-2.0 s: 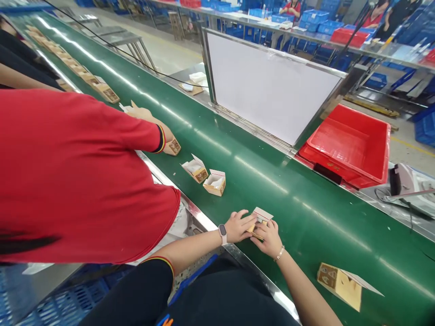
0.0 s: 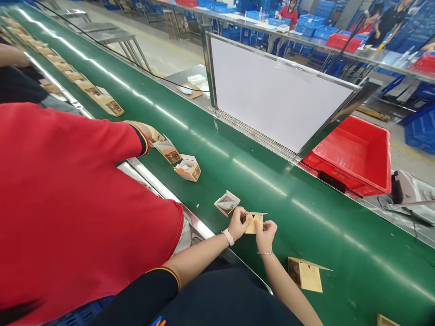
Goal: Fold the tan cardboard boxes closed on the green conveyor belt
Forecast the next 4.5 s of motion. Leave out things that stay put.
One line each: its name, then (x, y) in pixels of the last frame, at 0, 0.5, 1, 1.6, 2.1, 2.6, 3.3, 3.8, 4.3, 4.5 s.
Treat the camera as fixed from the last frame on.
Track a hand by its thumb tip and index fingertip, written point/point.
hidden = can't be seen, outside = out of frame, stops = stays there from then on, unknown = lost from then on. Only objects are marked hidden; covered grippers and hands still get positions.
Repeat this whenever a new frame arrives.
tan cardboard box: (254, 223) (261, 230) (271, 239) (325, 270) (325, 270) (325, 270) (325, 270) (325, 270) (325, 270) hidden
tan cardboard box: (227, 204) (227, 204) (227, 204) (252, 221) (263, 231) (270, 234) (293, 243) stops
tan cardboard box: (188, 168) (188, 168) (188, 168) (188, 168) (188, 168) (188, 168) (188, 168) (241, 209) (244, 198) (244, 198)
tan cardboard box: (167, 150) (167, 150) (167, 150) (167, 150) (167, 150) (167, 150) (167, 150) (167, 150) (167, 150) (223, 190)
left hand: (251, 218)/(248, 214) (260, 223)/(258, 219) unknown
right hand: (258, 220)/(262, 223) (265, 223)/(265, 225) (273, 231)/(274, 228) (245, 234)/(248, 219) (254, 236)/(255, 229) (268, 228)/(274, 234) (254, 245)/(255, 237) (245, 209)/(245, 214) (242, 225)/(247, 220) (217, 206)/(221, 194)

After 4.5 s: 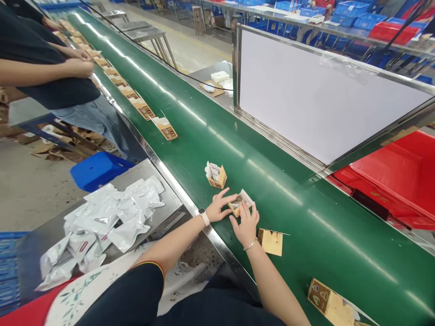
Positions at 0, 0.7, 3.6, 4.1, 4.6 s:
tan cardboard box: (239, 204) (251, 220) hidden hidden hidden
left hand: (231, 211)/(233, 200) (252, 222)/(248, 212) unknown
right hand: (231, 217)/(236, 205) (256, 223)/(262, 224) unknown

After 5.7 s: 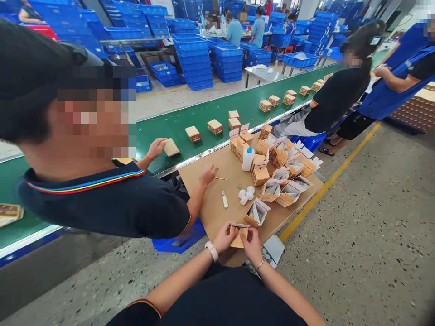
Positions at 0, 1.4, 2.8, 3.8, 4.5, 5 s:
tan cardboard box: (238, 235) (216, 218) stops
tan cardboard box: (257, 213) (249, 232) (252, 230) stops
tan cardboard box: (271, 190) (271, 190) (276, 201) (267, 208) (264, 223) (264, 223)
left hand: (240, 238)/(238, 227) (247, 229)/(243, 222) (267, 213)/(263, 205) (257, 204)/(251, 205) (290, 225)/(284, 218) (290, 201)/(289, 197)
right hand: (241, 236)/(246, 235) (249, 227)/(255, 224) (268, 213)/(261, 193) unknown

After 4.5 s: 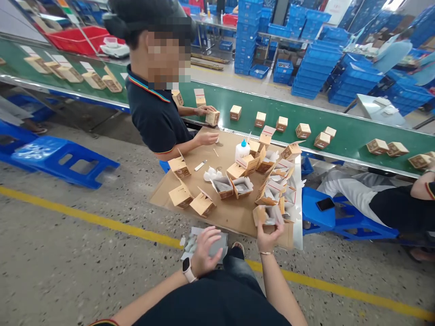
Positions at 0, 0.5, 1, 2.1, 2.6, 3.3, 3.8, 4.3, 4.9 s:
tan cardboard box: (268, 217) (256, 217) (252, 218) (257, 222) stops
tan cardboard box: hidden (280, 212) (280, 212) (275, 213) (277, 227) (273, 229) (279, 225) (281, 224) (287, 221)
left hand: (219, 242)/(219, 228) (247, 229)/(251, 227) (247, 222)/(244, 207) (244, 251)/(239, 250) (265, 247)/(255, 227) (254, 236)/(259, 228) (260, 234)/(264, 228) (271, 221)/(262, 217) (280, 228)/(268, 209)
right hand: (260, 223)/(274, 220) (249, 229)/(247, 218) (250, 219)/(252, 213) (261, 214)/(272, 213) (268, 248)/(280, 229) (256, 246)/(254, 234) (261, 238)/(262, 236) (263, 222)/(267, 220) (281, 218)/(277, 215)

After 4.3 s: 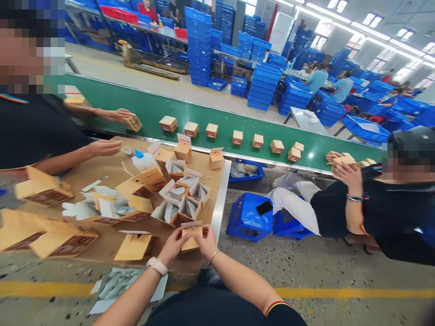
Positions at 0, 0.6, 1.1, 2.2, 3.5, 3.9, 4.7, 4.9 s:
tan cardboard box: (191, 235) (195, 231) (173, 237) stops
tan cardboard box: hidden (197, 204) (197, 204) (209, 200) (216, 186) (214, 194) (213, 172) (213, 172)
left hand: (192, 232)/(188, 229) (205, 238)/(196, 219) (187, 243)/(167, 232) (211, 208)/(211, 202) (215, 186)/(213, 184) (213, 192)/(209, 192) (213, 241)/(211, 242) (214, 242)/(212, 243)
right hand: (190, 235)/(198, 231) (207, 227)/(208, 224) (222, 212)/(224, 209) (214, 210)/(210, 208) (215, 186)/(215, 186) (212, 194)/(212, 193) (204, 193)/(212, 178) (187, 214)/(195, 194)

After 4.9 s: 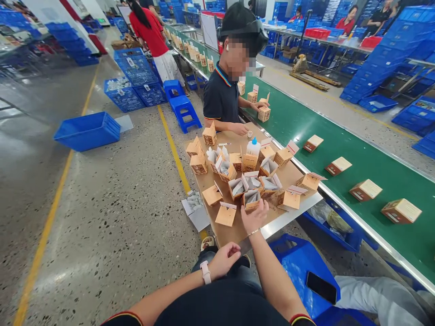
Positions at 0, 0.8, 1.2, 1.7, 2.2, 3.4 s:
tan cardboard box: (252, 200) (264, 213) (263, 215) (265, 213) (266, 212) (276, 225)
left hand: (243, 255)/(241, 253) (258, 228)/(255, 210) (257, 223)/(258, 219) (261, 210)/(255, 205) (264, 208)/(257, 203) (215, 210)/(214, 197)
right hand: (244, 210)/(261, 202) (256, 229)/(257, 212) (261, 223)/(258, 215) (265, 212)/(268, 212) (268, 211)/(272, 210) (238, 200)/(234, 199)

